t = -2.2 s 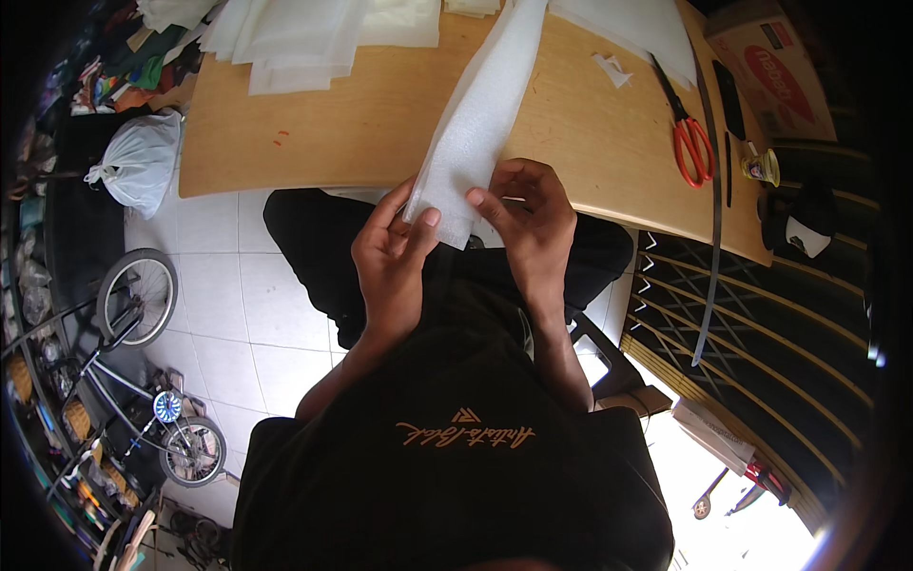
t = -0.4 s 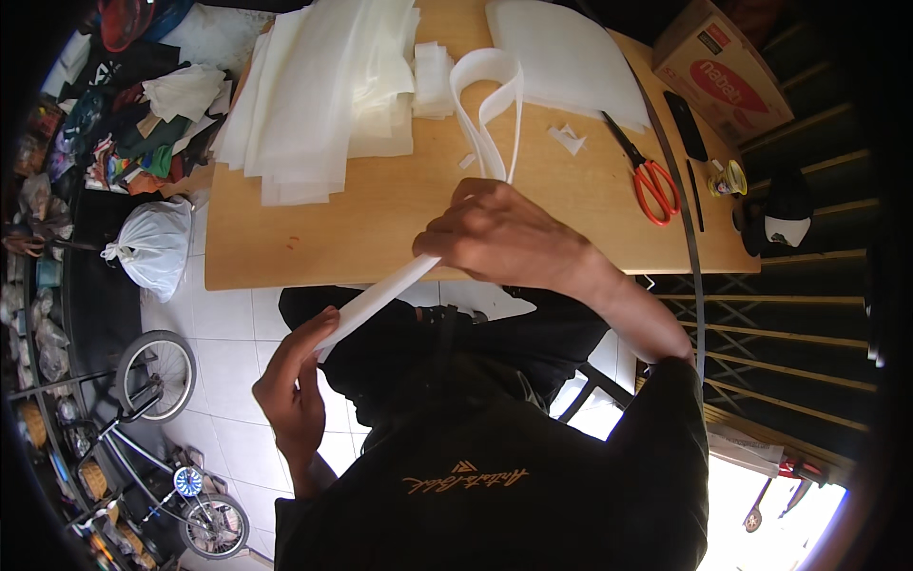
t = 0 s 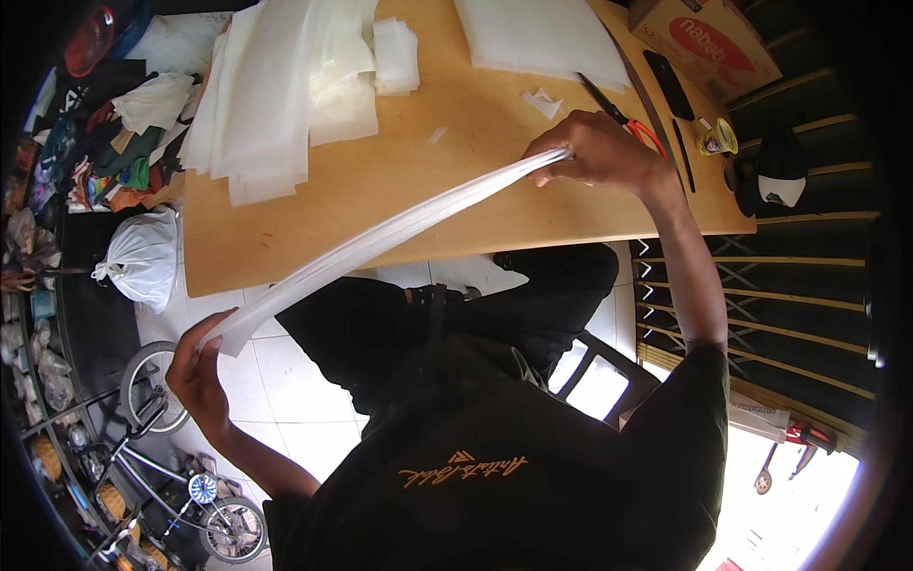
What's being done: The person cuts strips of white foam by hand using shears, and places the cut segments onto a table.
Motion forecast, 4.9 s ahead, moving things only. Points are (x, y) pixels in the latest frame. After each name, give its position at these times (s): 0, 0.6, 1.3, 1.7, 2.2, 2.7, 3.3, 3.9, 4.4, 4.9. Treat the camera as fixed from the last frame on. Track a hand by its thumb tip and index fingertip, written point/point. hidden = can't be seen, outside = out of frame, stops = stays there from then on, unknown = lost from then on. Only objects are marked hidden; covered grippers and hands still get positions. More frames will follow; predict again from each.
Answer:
long white foam strip bundle: (421, 217) (446, 237) (487, 292) (428, 216) (444, 210) (416, 195) (429, 195) (430, 190) (421, 193) (413, 216)
orange-handled shears: (625, 121) (625, 121) (625, 121) (625, 121) (625, 121) (625, 121) (620, 134) (671, 164) (572, 292) (565, 324)
left hand: (211, 338)/(213, 316) (229, 295)/(231, 282) (451, 234)/(509, 144) (420, 170)/(405, 136) (436, 169)/(428, 166) (437, 168)/(428, 166) (449, 170)/(441, 163) (449, 167)/(441, 166) (436, 162)/(432, 161) (426, 183)/(420, 185)
right hand: (541, 178)/(532, 163) (622, 211)/(614, 203) (476, 268)/(496, 179) (462, 143)/(450, 125) (492, 139)/(474, 124) (645, 151)/(651, 143) (638, 163)/(647, 161) (663, 203)/(664, 202) (594, 371)/(557, 321) (560, 398)/(546, 342)

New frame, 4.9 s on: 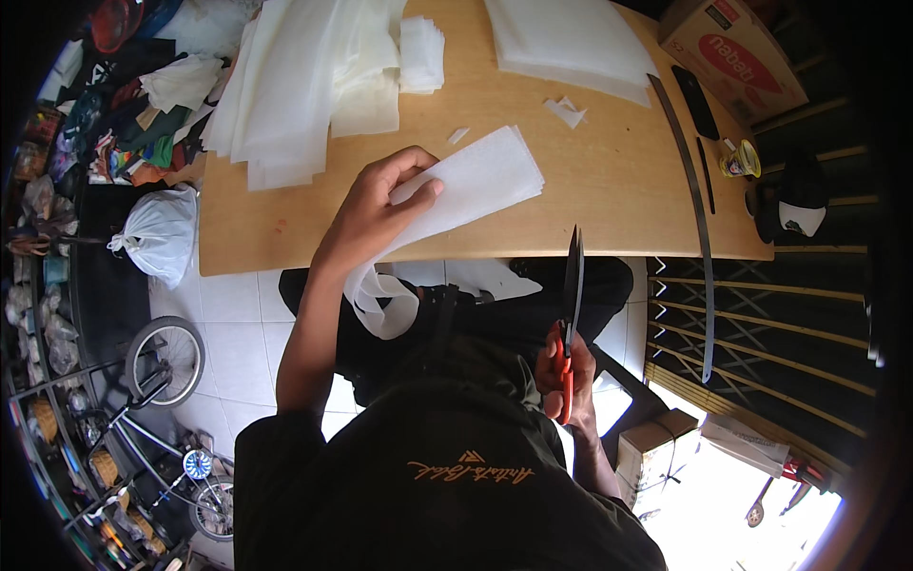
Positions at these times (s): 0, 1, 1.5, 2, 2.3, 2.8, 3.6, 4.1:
long white foam strip bundle: (425, 214) (443, 246) (438, 241) (432, 223) (432, 223) (427, 224) (425, 234) (419, 231)
orange-handled shears: (569, 335) (536, 318) (521, 305) (513, 285) (515, 284) (509, 268) (525, 293) (537, 309)
left hand: (439, 182)/(434, 184) (459, 219)/(452, 206) (484, 199)/(465, 197) (474, 186)/(454, 195) (473, 188)/(464, 193) (479, 198)/(463, 204) (465, 182)/(456, 193) (453, 168)/(444, 167)
right hand: (556, 410)/(549, 352) (504, 384)/(527, 331) (489, 362)/(511, 332) (495, 323)/(505, 322) (491, 330)/(512, 324) (484, 293)/(504, 314) (524, 353)/(514, 333) (527, 364)/(526, 347)

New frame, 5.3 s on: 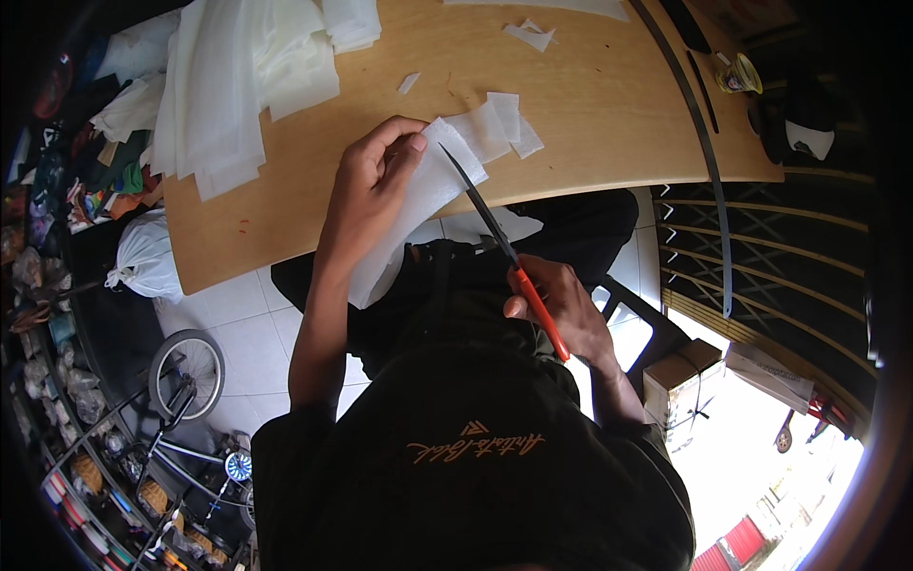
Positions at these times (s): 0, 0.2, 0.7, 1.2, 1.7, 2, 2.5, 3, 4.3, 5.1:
long white foam strip bundle: (402, 218) (398, 222) (396, 214) (403, 223) (400, 222) (399, 221) (408, 231) (388, 220) (485, 296) (482, 291)
orange-handled shears: (515, 264) (512, 264) (509, 264) (510, 257) (508, 255) (508, 254) (497, 243) (480, 225) (593, 279) (587, 268)
small stack of cut foam rectangles: hidden hidden hidden hidden hidden hidden hidden (455, 137) (474, 131) (394, 79)
left hand: (427, 142)/(428, 140) (422, 149)/(431, 143) (417, 142)/(410, 131) (428, 148)/(422, 144) (416, 141)/(419, 139) (416, 142)/(413, 136) (436, 152)/(430, 153) (424, 139)/(413, 140) (430, 166)/(466, 136) (390, 89)/(383, 75)
right hand: (501, 313)/(530, 296) (498, 312)/(528, 295) (501, 335)/(518, 291) (493, 325)/(512, 279) (483, 297)/(514, 284) (486, 294)/(507, 279) (483, 287)/(501, 276) (459, 249)/(479, 262) (567, 268)/(567, 279) (562, 260)/(569, 277)

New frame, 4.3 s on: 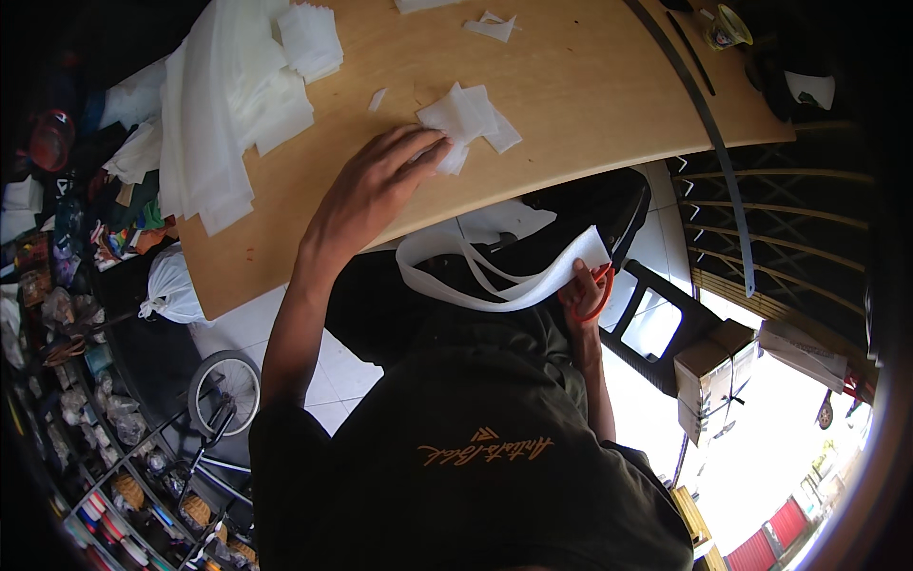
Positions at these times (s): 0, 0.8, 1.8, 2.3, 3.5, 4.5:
long white foam strip bundle: (492, 297) (490, 291) (494, 288) (494, 294) outside (497, 2)
orange-handled shears: (606, 268) (600, 257) (602, 248) (603, 256) outside (605, 196)
small stack of cut foam rectangles: (449, 136) (358, 101) (304, 21) (309, 41) stops
small folded foam piece: (471, 111) (471, 111) (471, 111) (461, 118) (389, 146) (402, 152)
left hand: (413, 177)/(441, 141) (356, 110)/(348, 98) (286, 24)/(281, 37) (460, 138)/(455, 85) (385, 147)/(390, 135) (397, 153)/(387, 130)
right hand: (578, 260)/(580, 271) (574, 251)/(582, 268) (572, 250)/(580, 261) (574, 260)/(575, 266) outside (616, 239)/(579, 220)

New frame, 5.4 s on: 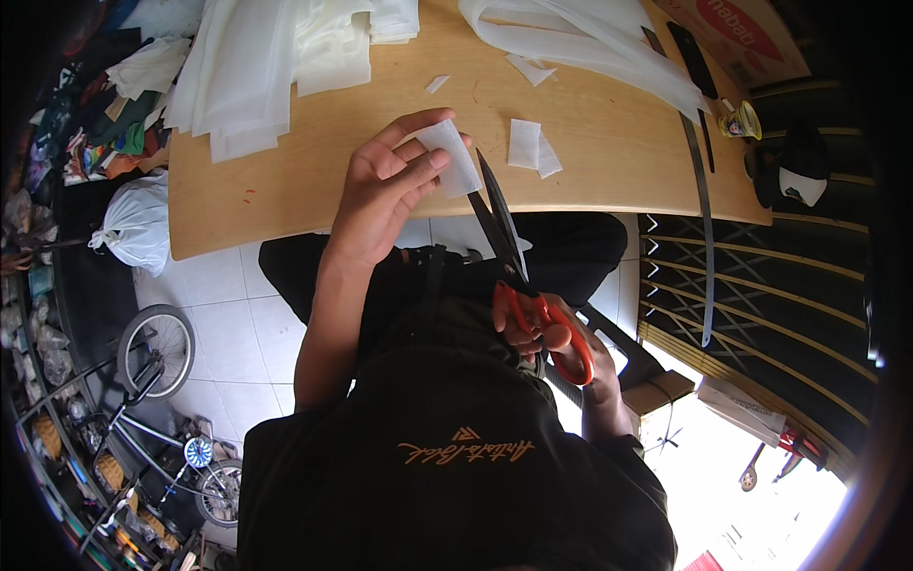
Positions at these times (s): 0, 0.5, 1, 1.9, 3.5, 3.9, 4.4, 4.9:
orange-handled shears: (522, 283) (516, 278) (514, 279) (497, 289) (574, 267) stops
small folded foam piece: (449, 158) (459, 173) (452, 178) (436, 201) (516, 140) (532, 140) (543, 152) outside
small white foam offcuts: (532, 147) (532, 147) (532, 147) (532, 147) (532, 147) (541, 155) (546, 160) outside
left hand: (446, 157)/(450, 117) (464, 182)/(469, 140) (463, 202)/(466, 158) (444, 230)/(451, 197) (525, 149)/(513, 132) (525, 149)/(526, 124) (526, 150)/(532, 132) outside
right hand: (563, 333)/(511, 326) (553, 322)/(510, 327) (567, 332)/(502, 328) (547, 332)/(505, 340) (589, 283)/(545, 296) (586, 278)/(546, 295) stops

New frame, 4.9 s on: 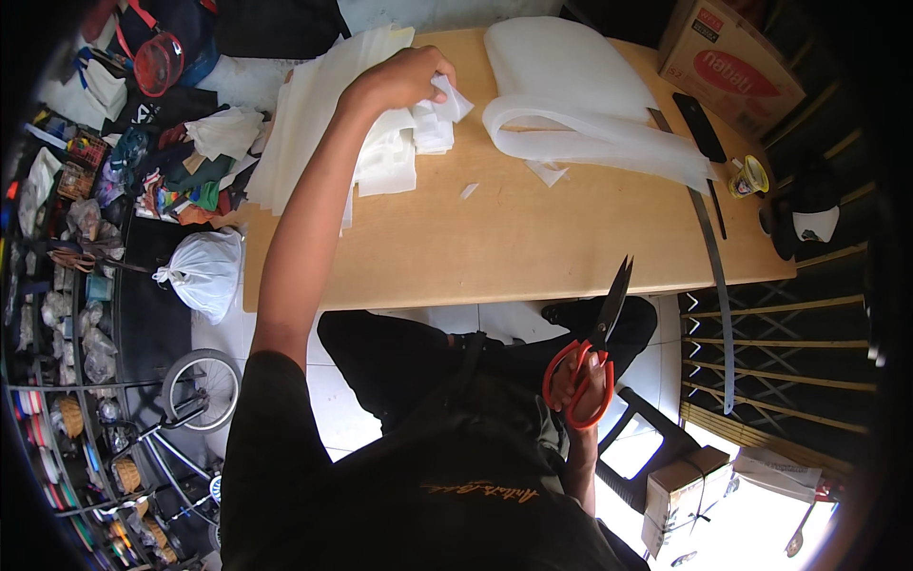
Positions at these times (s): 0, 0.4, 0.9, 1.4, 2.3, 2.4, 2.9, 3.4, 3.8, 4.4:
long white foam strip bundle: (599, 140) (599, 140) (603, 145) (609, 154) (606, 150) (604, 154) (583, 165) (571, 223) (566, 258) (580, 284)
orange-handled shears: (593, 347) (600, 347) (600, 347) (599, 345) (634, 260) (636, 243) (652, 229) stops
small folded foam piece: (448, 100) (465, 110) stops
small white foam offcuts: (455, 107) (467, 117) stops
left hand: (440, 100)/(446, 89) (466, 96)/(474, 101) (522, 168)/(518, 119) (512, 180)/(510, 145) (517, 191)/(503, 146) (517, 196)/(503, 149) (504, 206)/(486, 173) (504, 278)/(477, 246) (447, 342)/(430, 302) (452, 369)/(423, 315)
right hand: (600, 352)/(572, 371) (601, 353)/(576, 370) (602, 352)/(579, 369) (595, 352)/(576, 369) (635, 280)/(655, 269) (639, 266)/(658, 255) (655, 248)/(671, 234) (524, 226)/(525, 193) (638, 189)/(617, 190) (665, 213)/(627, 224)

